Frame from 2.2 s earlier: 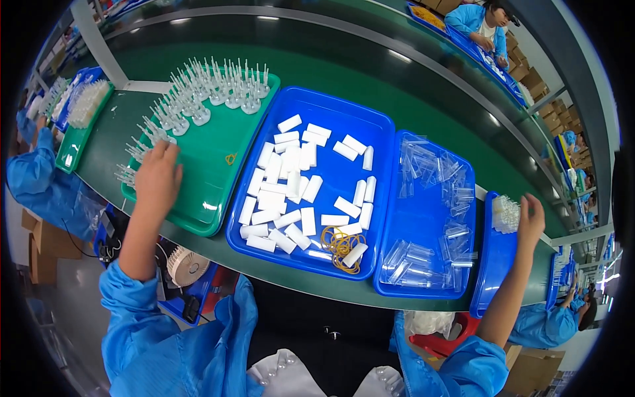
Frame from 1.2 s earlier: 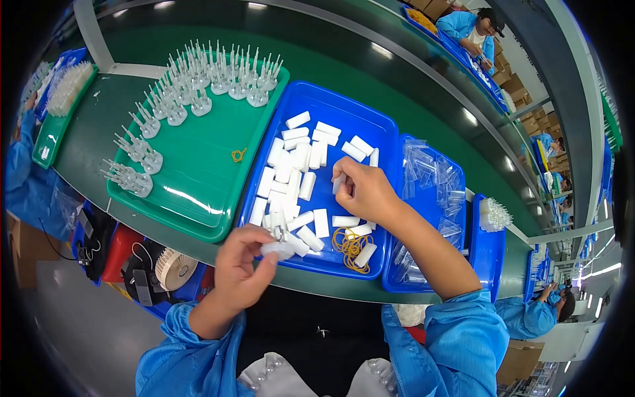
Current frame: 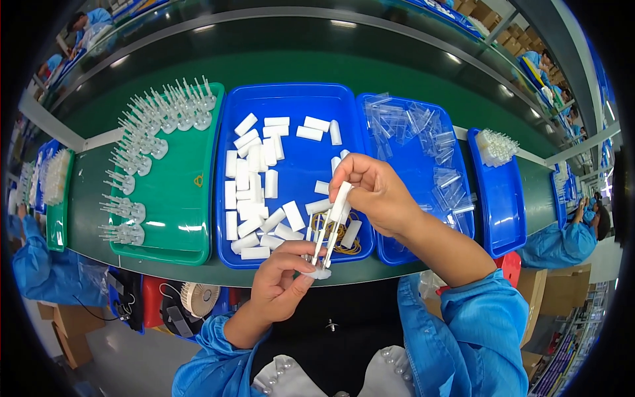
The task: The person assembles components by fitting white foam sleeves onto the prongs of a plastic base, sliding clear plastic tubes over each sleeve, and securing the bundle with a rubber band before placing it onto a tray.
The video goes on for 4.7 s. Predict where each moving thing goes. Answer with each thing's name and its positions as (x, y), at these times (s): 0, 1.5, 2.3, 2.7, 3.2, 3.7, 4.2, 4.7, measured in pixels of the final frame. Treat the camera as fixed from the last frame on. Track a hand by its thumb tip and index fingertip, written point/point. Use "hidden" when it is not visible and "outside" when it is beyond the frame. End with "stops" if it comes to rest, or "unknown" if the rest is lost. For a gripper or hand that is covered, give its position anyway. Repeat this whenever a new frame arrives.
plastic base with prongs: (319, 264) (313, 256) (275, 264) (292, 265) (299, 265) (308, 266) (320, 261) (318, 265)
white foam sleeve: (341, 202) (324, 242) (288, 246) (307, 248) (310, 246) (316, 246) (327, 244) (322, 248)
white foam sleeve: (323, 188) (323, 188) (319, 183) (328, 178) (322, 182) (328, 186) (331, 192) (321, 175)
left hand: (311, 278)/(310, 269) (305, 262)/(299, 247) (272, 273)/(260, 261) (288, 274)/(277, 262) (295, 275)/(289, 264) (302, 275)/(300, 265) (316, 270)/(320, 266) (312, 274)/(317, 270)
right hand: (348, 200)/(332, 187) (342, 235)/(331, 220) (329, 185)/(319, 174) (327, 183)/(322, 172) (324, 186)/(319, 176) (331, 179)/(327, 172) (333, 180)/(328, 174) (326, 169)/(316, 166)

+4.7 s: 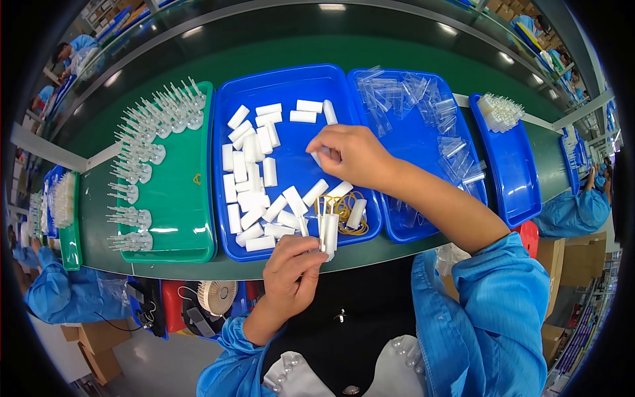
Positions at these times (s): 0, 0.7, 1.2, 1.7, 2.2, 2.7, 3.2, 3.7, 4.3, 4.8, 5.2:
plastic base with prongs: (324, 250) (322, 240) (321, 239) (319, 242) (324, 241) (324, 247) (312, 249) (298, 246) (302, 249) (301, 250) (298, 253)
white foam sleeve: (329, 232) (326, 224) (325, 223) (323, 224) (329, 225) (332, 230) (328, 236) (304, 223) (308, 226) (308, 230) (304, 230)
white foam sleeve: (319, 157) (319, 173) (317, 188) (316, 185) (320, 196) (321, 212) (316, 230) (294, 226) (300, 229) (299, 231) (296, 233)
white foam sleeve: (327, 141) (327, 141) (327, 141) (327, 141) (327, 141) (327, 141) (327, 141) (330, 145) (315, 158) (301, 180) (298, 176)
left hand: (320, 260)/(324, 255) (316, 254)/(323, 247) (315, 251)/(322, 243) (313, 249)/(315, 242) (320, 251)/(324, 245) (320, 253)/(322, 246) (314, 253)/(300, 238) (302, 254)/(289, 243) (305, 255)/(296, 247) (302, 257)/(295, 249) (300, 258)/(291, 252)
right hand: (324, 150)/(313, 149) (324, 167)/(313, 158) (320, 179)/(316, 171) (318, 177)/(320, 172) (326, 183)/(328, 177) (330, 197)/(326, 191) (326, 221)/(313, 211) (334, 148)/(335, 136) (322, 169)/(323, 158) (309, 171)/(313, 165) (305, 185)/(295, 166)

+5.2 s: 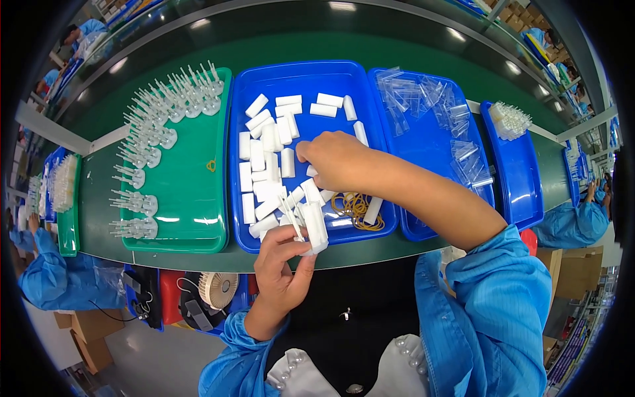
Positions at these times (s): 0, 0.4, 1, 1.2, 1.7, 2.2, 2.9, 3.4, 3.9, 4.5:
plastic base with prongs: (314, 246) (316, 247) (324, 247) (328, 247) (326, 239) (327, 237) (331, 237) (330, 244) (325, 247) (325, 245)
white foam sleeve: (320, 223) (322, 225) (331, 224) (336, 224) hidden hidden hidden hidden hidden hidden
white foam sleeve: (313, 225) (316, 227) (325, 226) (329, 225) (334, 220) (336, 219) (341, 220) (341, 225) (340, 229) hidden
white foam sleeve: (313, 170) (313, 157) (320, 159) (316, 172) (325, 177) (329, 186) (334, 205) (333, 217) (329, 223) (334, 234)
left hand: (314, 252)/(307, 245) (314, 253)/(309, 245) (321, 252)/(320, 244) (325, 253)/(327, 245) (326, 251)/(336, 242) (322, 251)/(337, 239) (327, 248)/(337, 240) (329, 247)/(335, 241) (322, 250)/(316, 240) (322, 249)/(319, 237)
right hand: (319, 179)/(310, 159) (310, 174)/(314, 156) (322, 159)/(309, 147) (321, 164)/(313, 157) (330, 167)/(319, 155) (334, 177)/(329, 167) (341, 185)/(334, 187) (343, 203)/(324, 188) (340, 211)/(325, 202) (335, 228)/(333, 221)

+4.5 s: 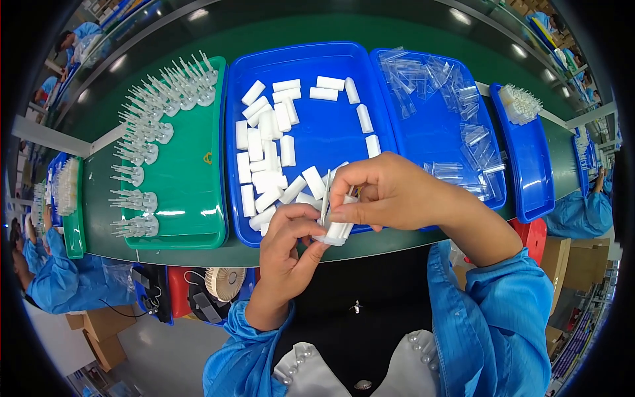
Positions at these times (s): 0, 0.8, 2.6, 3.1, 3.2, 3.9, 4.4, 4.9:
plastic base with prongs: (329, 237) (319, 233) (323, 223) (324, 227) (323, 228) (328, 235) (335, 245) (327, 237)
white foam sleeve: (338, 226) (322, 211) (329, 204) (333, 209) (333, 209) hidden hidden hidden
white foam sleeve: (323, 94) (318, 97) (316, 167) (322, 187) (322, 188) (335, 214) (336, 227) (326, 216)
right hand: (338, 221)/(336, 213) (330, 103)/(316, 91) (323, 161)/(320, 152) (328, 178)/(320, 168) (327, 180)/(316, 170) (336, 201)/(329, 198) (340, 212)/(324, 201) (331, 92)/(313, 79)

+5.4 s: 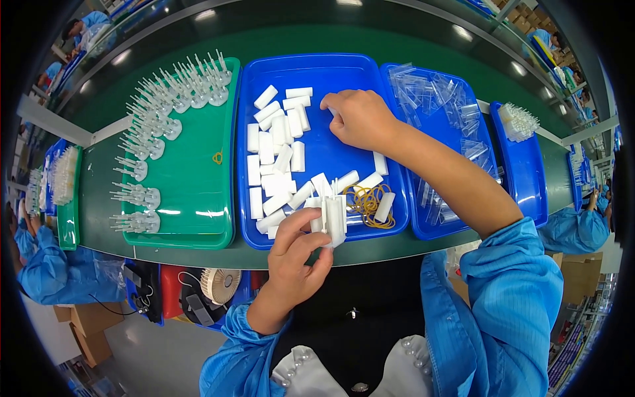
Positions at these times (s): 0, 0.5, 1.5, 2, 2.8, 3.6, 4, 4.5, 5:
plastic base with prongs: (332, 239) (334, 238) (334, 232) (336, 231) (340, 234) (342, 230) (335, 229) (333, 224) (368, 222)
white foam sleeve: (333, 115) (333, 137) (329, 176) (341, 175) (351, 177) (345, 183) (343, 200) (344, 200) (396, 214)
left hand: (327, 248)/(328, 238) (327, 245)/(330, 237) (326, 239)/(334, 230) (330, 239)/(337, 230) (332, 242)/(338, 233) (336, 241)/(345, 229) (334, 239)/(340, 229) (337, 239)/(330, 199) (375, 234)/(379, 201)
right hand: (339, 117)/(327, 108) (336, 134)/(325, 130) (333, 174)/(322, 160) (344, 170)/(337, 157) (353, 165)/(348, 159) (348, 172)/(339, 167) (349, 184)/(341, 179) (355, 194)/(358, 194) (394, 231)/(393, 206)

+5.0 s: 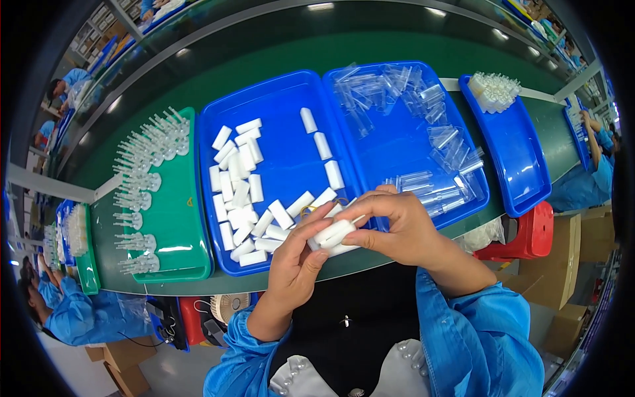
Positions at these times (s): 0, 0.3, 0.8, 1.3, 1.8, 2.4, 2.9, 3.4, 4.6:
plastic base with prongs: (319, 241) (342, 243) (338, 236) (319, 234) (312, 232) (317, 230) (318, 230) (318, 236) (322, 232)
white foam sleeve: (334, 233) (357, 238) (351, 233) (331, 230) (326, 224) (333, 223) (332, 224) (332, 231) (338, 232)
clear plastic tube: hidden hidden (444, 159) (426, 158) (385, 199) (372, 203) (371, 207) (368, 215) (364, 221)
left hand: (328, 253)/(329, 218) (355, 254)/(357, 224) (355, 240)/(356, 221) (339, 235)/(328, 219) (336, 234)/(333, 212) (341, 233)/(339, 213) (345, 228)/(339, 215) (339, 229)/(340, 221) (347, 237)/(339, 218)
right hand: (347, 247)/(341, 222) (366, 243)/(369, 230) (429, 172)/(438, 160) (426, 168)/(429, 157) (377, 215)/(375, 200) (366, 211)/(364, 177) (372, 212)/(366, 194) (368, 225)/(364, 206) (374, 224)/(372, 210)

